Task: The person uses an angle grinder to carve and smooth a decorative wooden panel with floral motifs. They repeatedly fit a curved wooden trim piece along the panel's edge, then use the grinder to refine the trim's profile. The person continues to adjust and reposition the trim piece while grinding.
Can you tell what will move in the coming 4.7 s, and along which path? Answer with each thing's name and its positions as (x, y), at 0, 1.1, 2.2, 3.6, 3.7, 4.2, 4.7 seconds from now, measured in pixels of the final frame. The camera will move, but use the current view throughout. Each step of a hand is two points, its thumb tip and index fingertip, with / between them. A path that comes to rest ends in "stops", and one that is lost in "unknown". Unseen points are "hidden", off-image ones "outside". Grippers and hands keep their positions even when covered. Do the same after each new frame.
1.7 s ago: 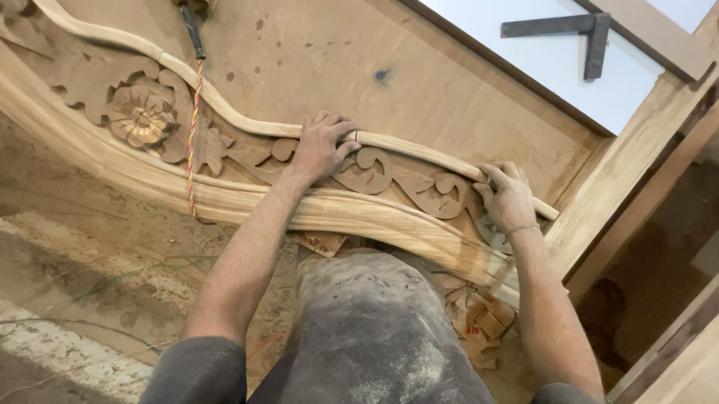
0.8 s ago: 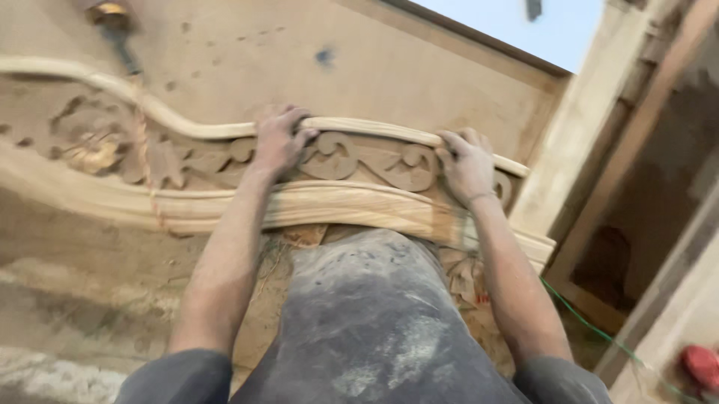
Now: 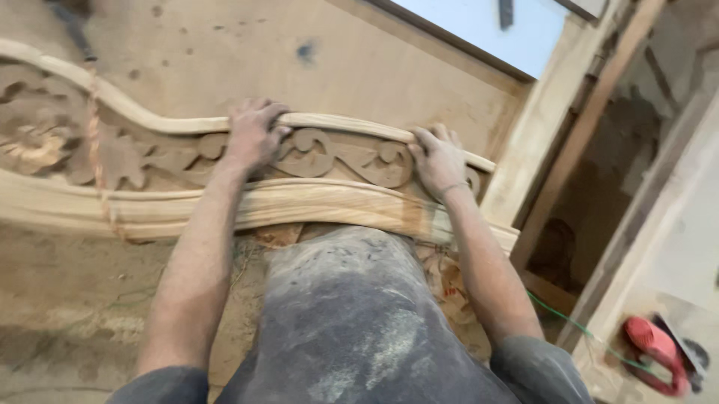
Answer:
short curved wooden trim strip: (388, 131) (390, 137) (392, 140) (366, 129) (367, 129) (370, 129) (364, 126)
long wavy wooden trim strip: (126, 109) (133, 108) (151, 120) (145, 113) (141, 114) (146, 112) (163, 110)
left hand: (293, 127)/(291, 108) (287, 134)/(288, 113) (280, 137)/(282, 118) (71, 78)/(70, 55) (67, 76)/(66, 56) (70, 76)/(67, 53) (83, 78)/(84, 56)
right hand: (408, 142)/(410, 126) (454, 169)/(453, 151) (499, 178)/(490, 168) (293, 130)/(293, 112) (291, 130)/(291, 112) (296, 127)/(293, 113) (303, 128)/(299, 111)

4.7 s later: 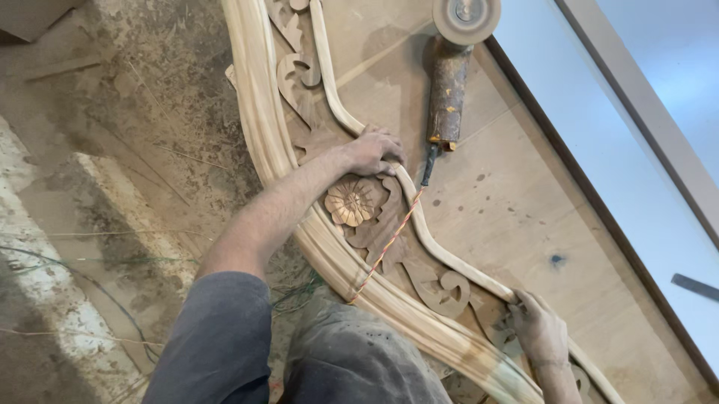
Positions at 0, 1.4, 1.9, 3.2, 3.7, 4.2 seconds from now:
short curved wooden trim strip: (579, 355) (579, 354) (579, 354) (595, 371) (577, 359) (574, 359)
long wavy wooden trim strip: (420, 224) (423, 222) (421, 222) (417, 226) (433, 234) (443, 243)
left hand: (393, 178)/(404, 166) (375, 82)/(359, 52) (340, 63)/(317, 27) (393, 182)/(405, 170) (482, 292)/(491, 275) (494, 302)/(499, 288)
right hand: (513, 307)/(516, 291) (512, 304)/(519, 287) (516, 305)/(519, 290) (512, 311)/(516, 293) (587, 368)/(592, 359) (577, 366)/(579, 359)

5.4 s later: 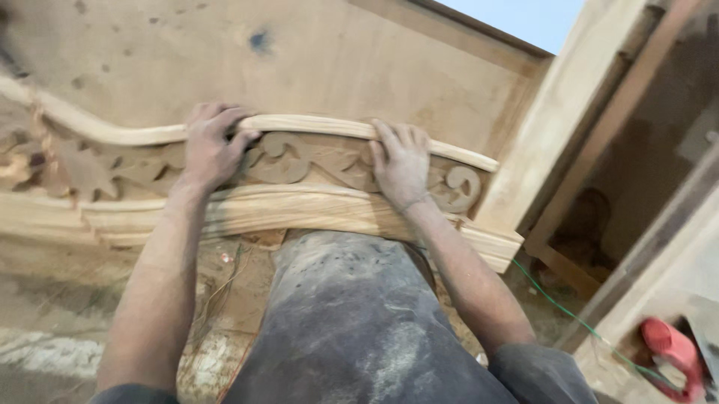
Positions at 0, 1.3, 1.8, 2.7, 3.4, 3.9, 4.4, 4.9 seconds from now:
long wavy wooden trim strip: (79, 123) (89, 124) (88, 123) (106, 118) (87, 122) (85, 128) stops
right hand: (373, 142)/(376, 119) (381, 129)/(380, 111) (381, 131)/(379, 114) (374, 130)/(370, 110) (361, 130)/(359, 110) (376, 124)/(368, 108) (417, 135)/(409, 125) (412, 138)/(403, 128)

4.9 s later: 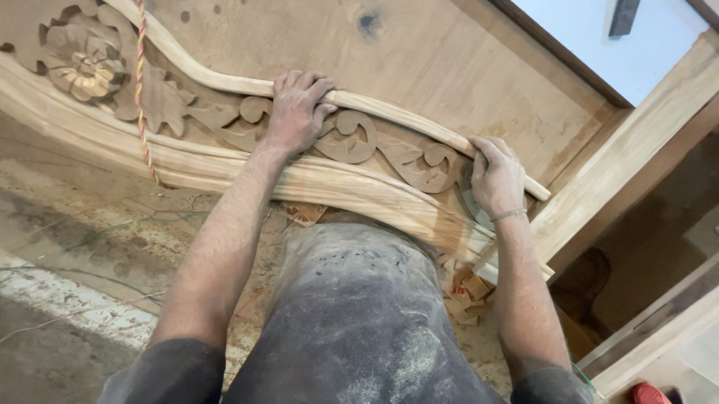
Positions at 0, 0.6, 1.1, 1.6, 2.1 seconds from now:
short curved wooden trim strip: (444, 135) (447, 130) (426, 113) (423, 111) (420, 110)
long wavy wooden trim strip: (183, 63) (178, 52) (186, 50) (179, 43) (177, 42)
left hand: (336, 106)/(336, 84) (335, 99)/(337, 75) (341, 93)/(337, 69) (338, 90)/(336, 66) (337, 89)/(336, 64)
right hand: (478, 152)/(472, 141) (469, 140)/(471, 129) (466, 123)/(474, 107) (462, 117)/(473, 99) (447, 112)/(459, 88)

